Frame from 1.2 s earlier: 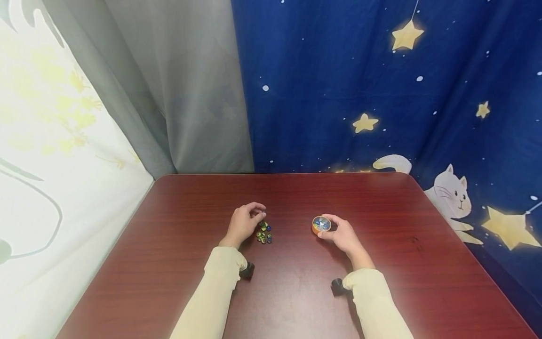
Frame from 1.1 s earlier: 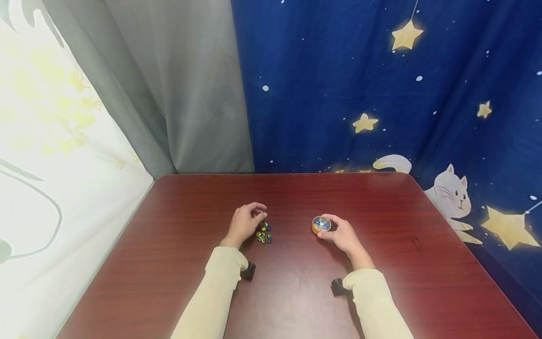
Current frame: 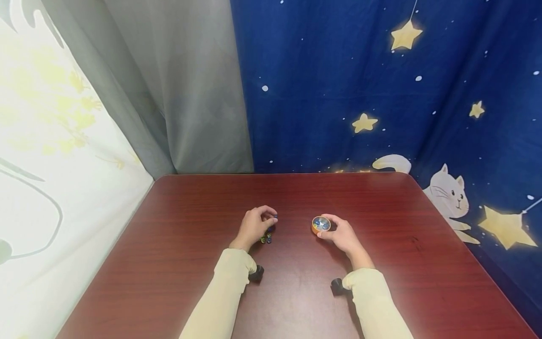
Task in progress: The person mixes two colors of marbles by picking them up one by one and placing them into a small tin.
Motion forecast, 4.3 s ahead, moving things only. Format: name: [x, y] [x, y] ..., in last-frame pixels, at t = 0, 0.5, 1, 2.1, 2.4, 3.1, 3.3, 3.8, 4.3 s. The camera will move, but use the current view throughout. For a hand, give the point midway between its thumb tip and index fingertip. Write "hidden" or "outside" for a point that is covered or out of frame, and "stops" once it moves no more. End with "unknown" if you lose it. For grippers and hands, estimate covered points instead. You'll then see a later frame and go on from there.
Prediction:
blue glass marble: [275, 218] [279, 220] [282, 220] [292, 222] [294, 221] [299, 222] [300, 222] [307, 224] [315, 225]
left hand: [272, 218] [275, 220] [278, 220] [288, 221] [290, 221] [296, 223] [297, 223] [304, 225] [310, 227]

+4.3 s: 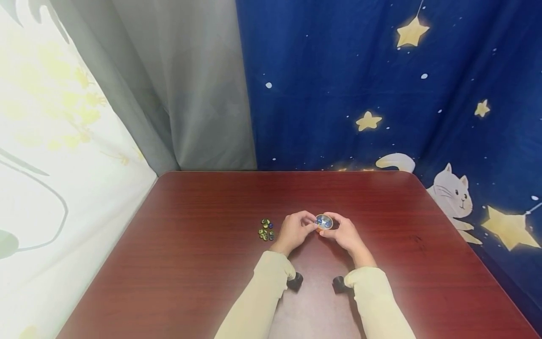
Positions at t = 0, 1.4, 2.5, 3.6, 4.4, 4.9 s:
left hand: [312, 224] [315, 226] [311, 228] [300, 219] [279, 211] [264, 208]

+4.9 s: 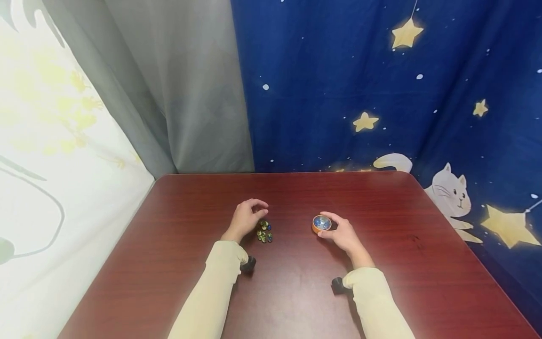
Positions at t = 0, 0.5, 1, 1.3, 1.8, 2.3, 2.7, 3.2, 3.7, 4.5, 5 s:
yellow-green glass marble: [262, 222] [262, 222] [262, 222] [262, 222] [262, 222] [262, 222] [262, 222] [263, 220] [265, 218] [274, 219] [278, 218]
left hand: [262, 209] [256, 215] [256, 219] [256, 220] [257, 222] [257, 223] [257, 222] [258, 219] [260, 219] [271, 219] [275, 218]

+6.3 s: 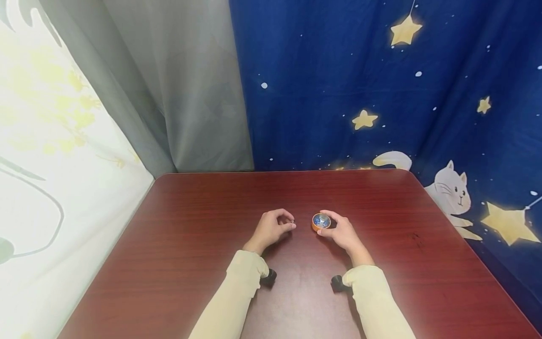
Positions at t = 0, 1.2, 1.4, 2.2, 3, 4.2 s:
yellow-green glass marble: [293, 222] [304, 225] [306, 223] [313, 221] stops
left hand: [290, 224] [302, 227] [303, 225] [309, 222] stops

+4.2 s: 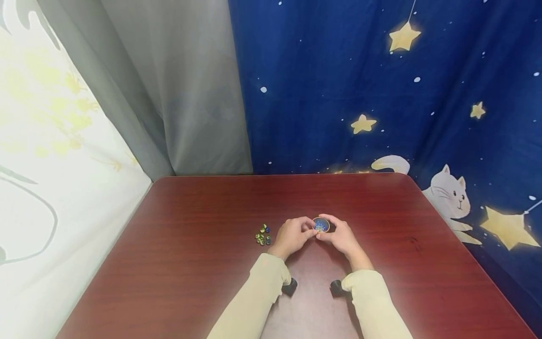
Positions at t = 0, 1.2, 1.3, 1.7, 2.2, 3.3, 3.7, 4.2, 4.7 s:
left hand: [311, 230] [297, 226] [294, 226] [288, 224] [281, 223] [271, 220] [265, 221] [260, 223] [259, 225]

